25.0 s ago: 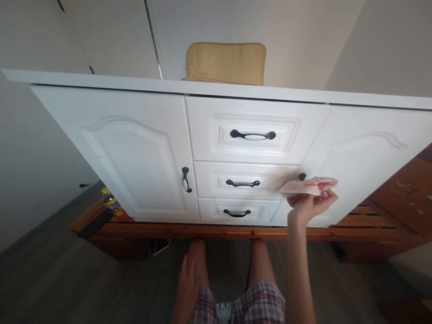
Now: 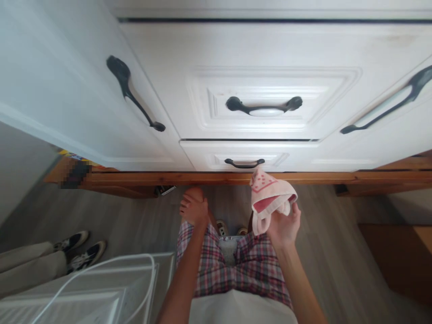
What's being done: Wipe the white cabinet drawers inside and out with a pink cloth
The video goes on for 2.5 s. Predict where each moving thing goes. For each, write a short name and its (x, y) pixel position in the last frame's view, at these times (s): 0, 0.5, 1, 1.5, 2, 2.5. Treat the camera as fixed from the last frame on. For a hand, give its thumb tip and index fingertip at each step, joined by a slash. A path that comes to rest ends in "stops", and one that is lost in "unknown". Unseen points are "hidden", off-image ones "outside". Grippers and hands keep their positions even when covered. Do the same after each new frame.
pink cloth: (271, 197) (284, 174) (278, 154) (225, 150) (240, 174) (281, 172)
right hand: (294, 199)/(278, 190) (291, 167)/(297, 165) (272, 160)/(286, 151) (222, 161)/(221, 145) (240, 174)/(244, 165) (274, 170)/(299, 166)

